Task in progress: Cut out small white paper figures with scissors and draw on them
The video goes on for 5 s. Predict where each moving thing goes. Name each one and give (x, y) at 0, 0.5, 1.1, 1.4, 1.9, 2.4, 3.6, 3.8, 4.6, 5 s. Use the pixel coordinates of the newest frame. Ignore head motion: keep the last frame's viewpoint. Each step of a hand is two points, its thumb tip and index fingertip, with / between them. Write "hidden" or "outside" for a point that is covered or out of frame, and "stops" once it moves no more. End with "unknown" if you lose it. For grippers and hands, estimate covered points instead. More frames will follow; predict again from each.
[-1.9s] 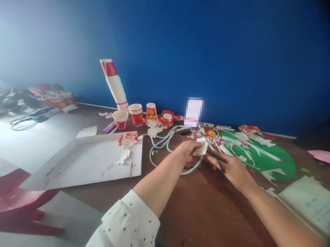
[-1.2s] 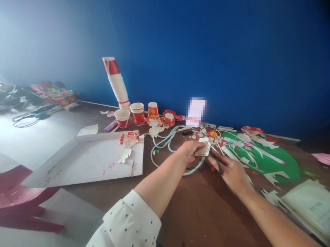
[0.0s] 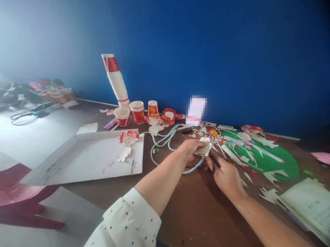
small white paper figure: (204, 148) (204, 149) (211, 155) (212, 156) (212, 156) (211, 156) (211, 156) (211, 156) (213, 153) (214, 152)
black-handled scissors: (211, 157) (227, 146) (226, 146) (228, 146) (229, 146) (227, 147) (228, 147) (228, 146) (231, 145) (233, 145)
left hand: (208, 143)/(208, 146) (208, 144)/(207, 146) (218, 154)/(210, 156) (220, 155)/(213, 157) (221, 154)/(214, 155) (220, 156)/(212, 157) (222, 156)/(214, 156) (221, 158)/(214, 157) (221, 157)/(215, 154) (221, 153)/(213, 152)
right hand: (206, 158)/(203, 153) (219, 149)/(222, 140) (220, 149)/(218, 142) (220, 149)/(220, 143) (220, 150)/(221, 144) (218, 153)/(220, 145) (218, 153)/(220, 145) (219, 152)/(221, 145) (221, 153)/(224, 144) (222, 152)/(225, 143)

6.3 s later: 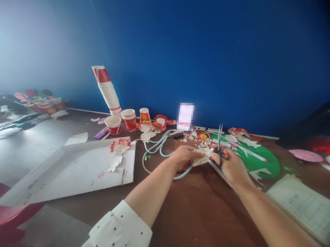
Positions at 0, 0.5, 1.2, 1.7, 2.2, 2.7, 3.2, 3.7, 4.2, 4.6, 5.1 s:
small white paper figure: (203, 156) (202, 149) (201, 146) (191, 139) (189, 141) stops
black-handled scissors: (219, 148) (221, 148) (221, 148) (214, 149) (206, 158) stops
left hand: (207, 155)/(202, 155) (208, 152)/(206, 147) (208, 149)/(203, 148) (198, 142)/(195, 141) (195, 146)/(193, 143) (195, 148)/(193, 144) stops
right hand: (209, 154)/(213, 146) (212, 151)/(214, 145) (211, 151)/(214, 145) (207, 152)/(206, 148) (204, 163)/(199, 160) (203, 166)/(199, 162) (203, 166)/(198, 161) stops

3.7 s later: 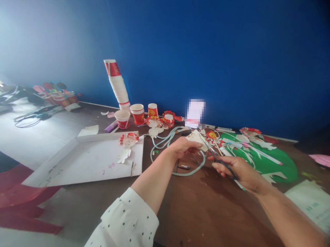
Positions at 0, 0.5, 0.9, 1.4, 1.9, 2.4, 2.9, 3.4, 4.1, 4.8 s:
right hand: (212, 165)/(207, 160) (211, 165)/(206, 160) (212, 164)/(206, 158) (211, 163)/(206, 158) (212, 162)/(206, 156) (211, 161)/(208, 164) (212, 159)/(211, 166) (211, 157)/(209, 163) stops

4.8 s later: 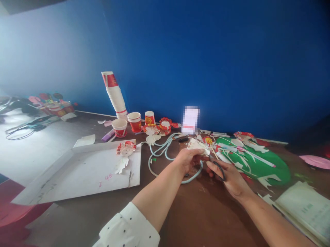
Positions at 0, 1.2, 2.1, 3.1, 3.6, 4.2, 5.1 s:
right hand: (208, 163)/(206, 168) (207, 162)/(210, 172) (205, 162)/(203, 164) (205, 162)/(202, 160) (204, 164)/(202, 161) (205, 164)/(203, 162) (208, 164)/(205, 164)

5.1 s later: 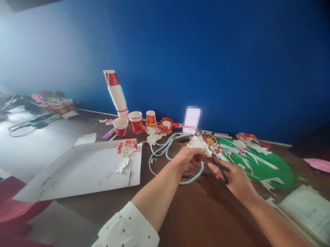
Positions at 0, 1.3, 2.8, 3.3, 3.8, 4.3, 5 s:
small white paper figure: (199, 145) (201, 147) (208, 151) (208, 151) (208, 152) (203, 150) (200, 150)
black-handled scissors: (216, 162) (229, 155) (227, 160) (226, 160) (225, 160) (222, 159) (221, 166)
left hand: (206, 150)/(202, 149) (209, 154)/(206, 150) (213, 150)/(210, 148) (212, 150)/(211, 148) (213, 149)/(211, 150) (212, 147)/(208, 148) (209, 151)/(204, 151)
right hand: (210, 165)/(206, 165) (218, 157)/(218, 151) (211, 161)/(213, 156) (212, 160)/(213, 156) (209, 160)/(214, 156) (211, 160)/(211, 155) (216, 175)/(214, 172)

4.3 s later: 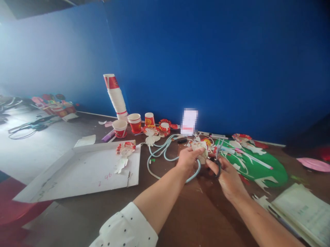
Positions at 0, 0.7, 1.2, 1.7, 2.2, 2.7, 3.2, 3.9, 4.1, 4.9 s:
black-handled scissors: (217, 158) (216, 166) (219, 166) (221, 167) (222, 169) (223, 170) stops
left hand: (207, 147)/(204, 148) (205, 151)/(200, 151) (204, 152)/(198, 142) (201, 151)/(196, 144) (201, 152)/(197, 145) (202, 153)/(197, 147) (202, 158)/(198, 151) stops
right hand: (206, 160)/(207, 155) (211, 174)/(210, 172) (217, 176)/(210, 169) unknown

